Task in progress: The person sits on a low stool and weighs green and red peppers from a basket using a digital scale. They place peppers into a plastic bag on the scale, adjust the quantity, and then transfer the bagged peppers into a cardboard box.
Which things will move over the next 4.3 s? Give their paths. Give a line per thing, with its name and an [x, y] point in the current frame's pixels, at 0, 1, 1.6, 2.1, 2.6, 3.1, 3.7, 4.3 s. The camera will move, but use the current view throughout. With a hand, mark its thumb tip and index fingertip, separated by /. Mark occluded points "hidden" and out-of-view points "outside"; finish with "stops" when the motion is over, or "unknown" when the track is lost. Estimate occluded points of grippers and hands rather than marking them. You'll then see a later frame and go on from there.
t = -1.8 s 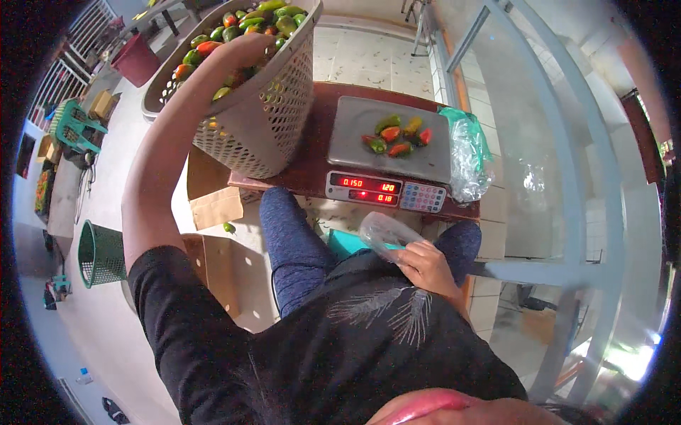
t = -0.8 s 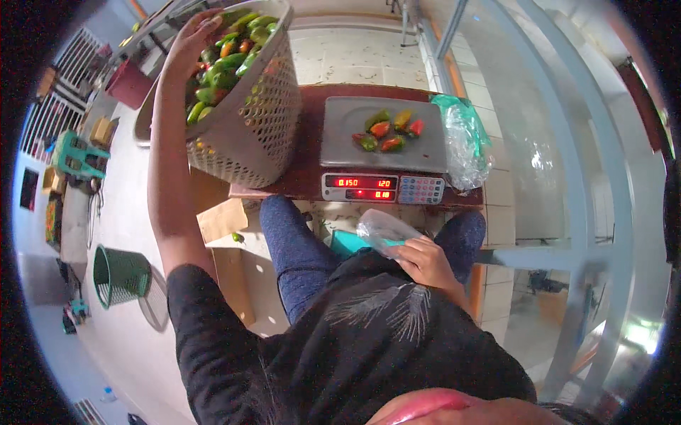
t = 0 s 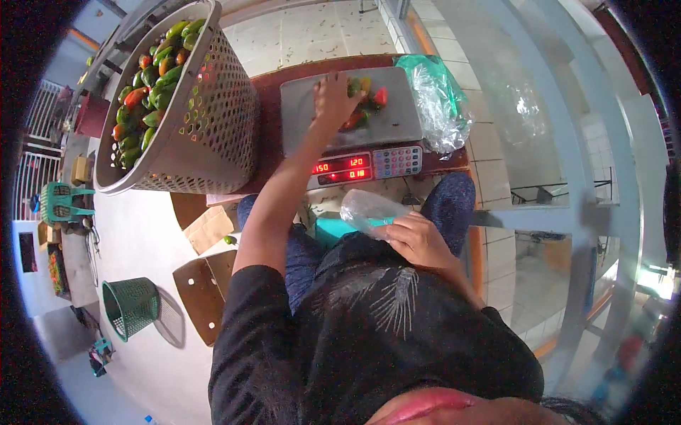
clear plastic bag: [370, 212] [369, 217] [356, 218] [353, 220] [351, 222] [363, 218] stops
long green pepper: hidden hidden hidden hidden [273, 51] [349, 99] [353, 104] [356, 97]
left hand: [362, 94]/[347, 78] [357, 96]/[350, 81] [163, 71]/[154, 60] [168, 104]/[172, 81] [256, 72]/[249, 45] [348, 110]/[337, 93] [356, 113]/[339, 92] [357, 108]/[344, 92]
right hand: [389, 241]/[381, 231] [390, 247]/[377, 235] [380, 243]/[370, 234] [376, 248]/[369, 237] [375, 250]/[362, 241] [383, 246]/[372, 237] stops

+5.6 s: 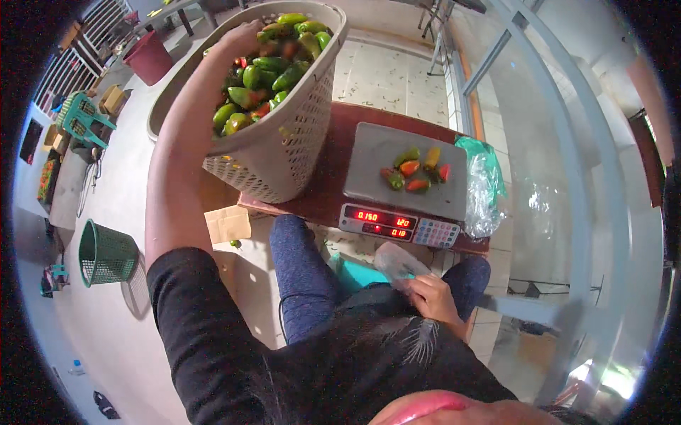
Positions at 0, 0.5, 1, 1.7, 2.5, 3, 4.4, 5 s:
clear plastic bag: [399, 265] [400, 268] [395, 273] [421, 275] [421, 264] [374, 249] [374, 247] [378, 232]
small green pepper: hidden hidden [426, 117] [419, 172] stops
yellow pepper: [432, 158] [432, 158] [432, 158] [432, 158] [432, 158] [432, 158] [436, 135] [405, 143]
left hand: [266, 46]/[265, 26] [278, 39]/[280, 23] [410, 116]/[411, 97] [415, 184]/[421, 163] [419, 248]/[419, 234] [358, 253]/[353, 237] [354, 248]/[349, 237] [358, 234]/[351, 224]
right hand: [408, 296]/[403, 285] [407, 299]/[404, 288] [406, 303]/[401, 293] [430, 304]/[426, 293] [432, 292]/[427, 281] [436, 148]/[441, 140] [429, 143]/[429, 132] [411, 157]/[400, 142]

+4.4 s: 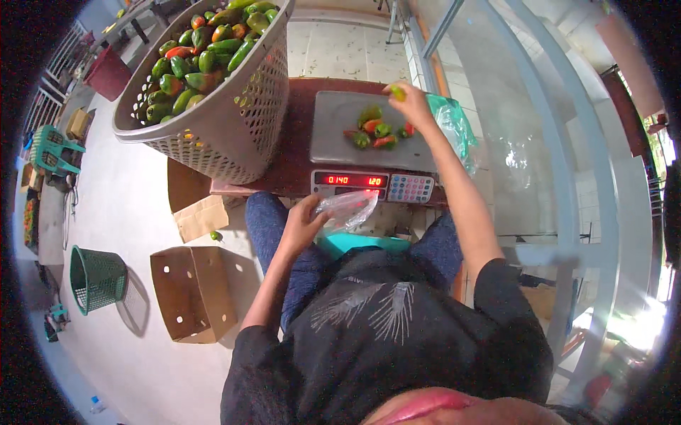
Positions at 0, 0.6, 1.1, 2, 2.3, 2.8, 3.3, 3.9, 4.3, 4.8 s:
clear plastic bag: [348, 209] [350, 193] [345, 181] [393, 181] [387, 179] [354, 197] [352, 190] [350, 197] [350, 189] [364, 204]
yellow pepper: [396, 92] [367, 107] [392, 88] [396, 200] [383, 200] [359, 201] [334, 202] [333, 209] [332, 202] hidden
curved green pepper: [369, 114] [369, 114] [374, 92] [397, 159] [389, 163] [366, 179] [341, 197] [339, 203] [341, 197] hidden
orange-red pepper: [371, 125] [371, 125] [371, 125] [371, 125] [371, 125] [371, 125] [363, 125] [362, 104] [354, 127] hidden
left hand: [328, 213]/[322, 203] [330, 198]/[322, 189] [331, 186]/[321, 174] [386, 213]/[384, 206] [370, 206]/[370, 184] [342, 174]/[340, 170] [329, 190]/[329, 189] [327, 193]/[327, 191] [322, 183]/[323, 181] [348, 195]/[349, 184]
right hand: [390, 101]/[389, 90] [376, 119]/[363, 107] [383, 103]/[378, 89] [411, 169]/[395, 165] [394, 174]/[405, 163] [363, 188]/[354, 181] [364, 125]/[359, 117] [357, 112]/[355, 97] [349, 140]/[351, 121] [370, 201]/[360, 189]

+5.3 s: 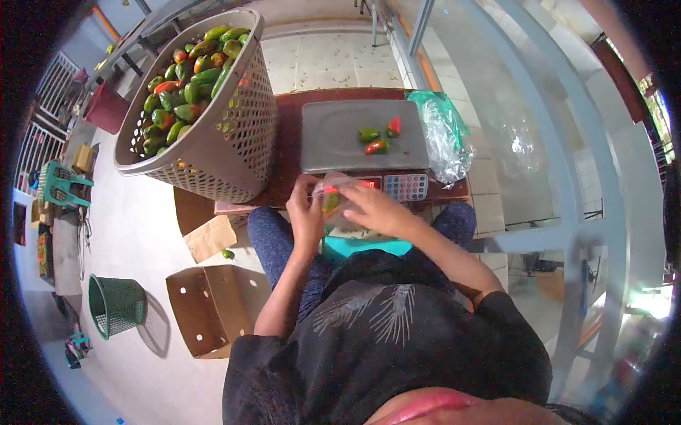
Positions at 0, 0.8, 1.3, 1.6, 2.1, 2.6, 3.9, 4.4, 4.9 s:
clear plastic bag: [336, 202] [348, 213] [351, 198] [356, 196] [350, 208] [328, 194] [355, 200] [352, 192] [336, 193]
small green pepper: [368, 135] [368, 135] [368, 135] [368, 135] [368, 135] [368, 135] [454, 193] [352, 189] hidden
red and green pepper: [377, 148] [381, 141] [400, 134] [370, 195] hidden hidden hidden hidden hidden
red pepper with green base: [394, 127] [395, 124] [404, 124] [399, 199] hidden hidden hidden hidden hidden
left hand: [321, 192]/[320, 184] [320, 200]/[319, 197] [322, 183]/[321, 181] [337, 180]/[335, 177] [344, 181]/[339, 177] [300, 163]/[304, 163] [338, 157]/[339, 158] [347, 148]/[345, 150] [338, 163]/[332, 159]
right hand: [347, 211]/[340, 194] [381, 145]/[385, 130] [413, 135]/[403, 128] [416, 196]/[385, 186] [348, 211]/[343, 189] [353, 188]/[355, 175] [417, 217]/[428, 177] [365, 202]/[354, 173] [374, 193]/[367, 182]

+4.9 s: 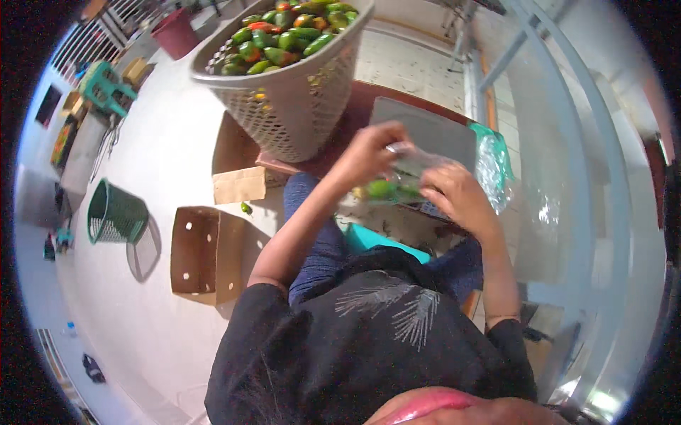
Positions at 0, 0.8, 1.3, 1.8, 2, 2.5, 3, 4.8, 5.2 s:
clear plastic bag: [397, 178] [418, 193] [427, 205] [409, 203] [411, 199] [409, 199] [405, 194] [447, 141] [465, 210]
left hand: [410, 152]/[403, 148] [437, 210]/[452, 132] [438, 203]/[438, 208] [412, 187]/[411, 198] [414, 173]/[412, 187] [418, 168]/[411, 182] [415, 189]/[418, 182] [438, 141]/[434, 139] [466, 179]/[461, 176]
right hand: [429, 191]/[427, 180] [429, 187]/[426, 176] [461, 160]/[454, 157] [455, 145]/[433, 143] [453, 143]/[434, 137] [493, 115]/[478, 128] [437, 188]/[439, 186] [444, 182]/[434, 189] [470, 164]/[459, 171]

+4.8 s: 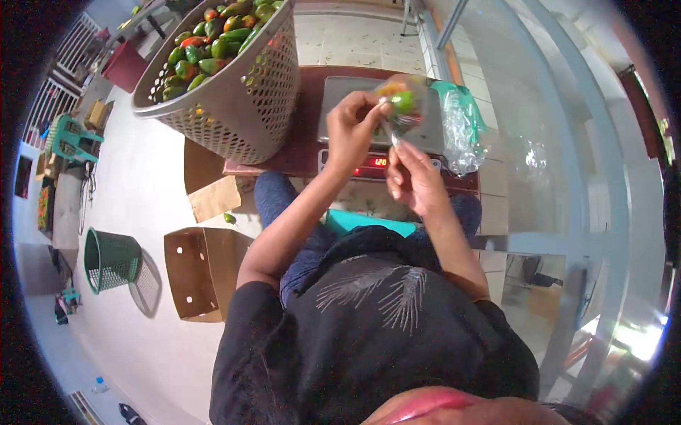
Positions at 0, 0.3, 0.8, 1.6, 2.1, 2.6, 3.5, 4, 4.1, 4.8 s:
clear plastic bag: [400, 106] [432, 175] [407, 131] [395, 157] [439, 113] [391, 148] [404, 125] [405, 162] [407, 163] [407, 152]
left hand: [390, 108]/[386, 107] [426, 142]/[420, 140] [393, 137]/[390, 131] [389, 141]/[383, 134] [401, 104]/[401, 107] [388, 130]/[386, 125] [406, 146]/[410, 118] [405, 143]/[404, 134] [408, 141]/[406, 133] [398, 123]/[398, 115]
right hand: [406, 149]/[397, 159] [428, 125]/[418, 134] [420, 144]/[422, 153] [406, 141]/[414, 145] [403, 129]/[382, 128] [399, 126]/[404, 130] [414, 127]/[419, 119] [416, 143]/[420, 137] [416, 143]/[419, 137] [417, 128]/[428, 118]

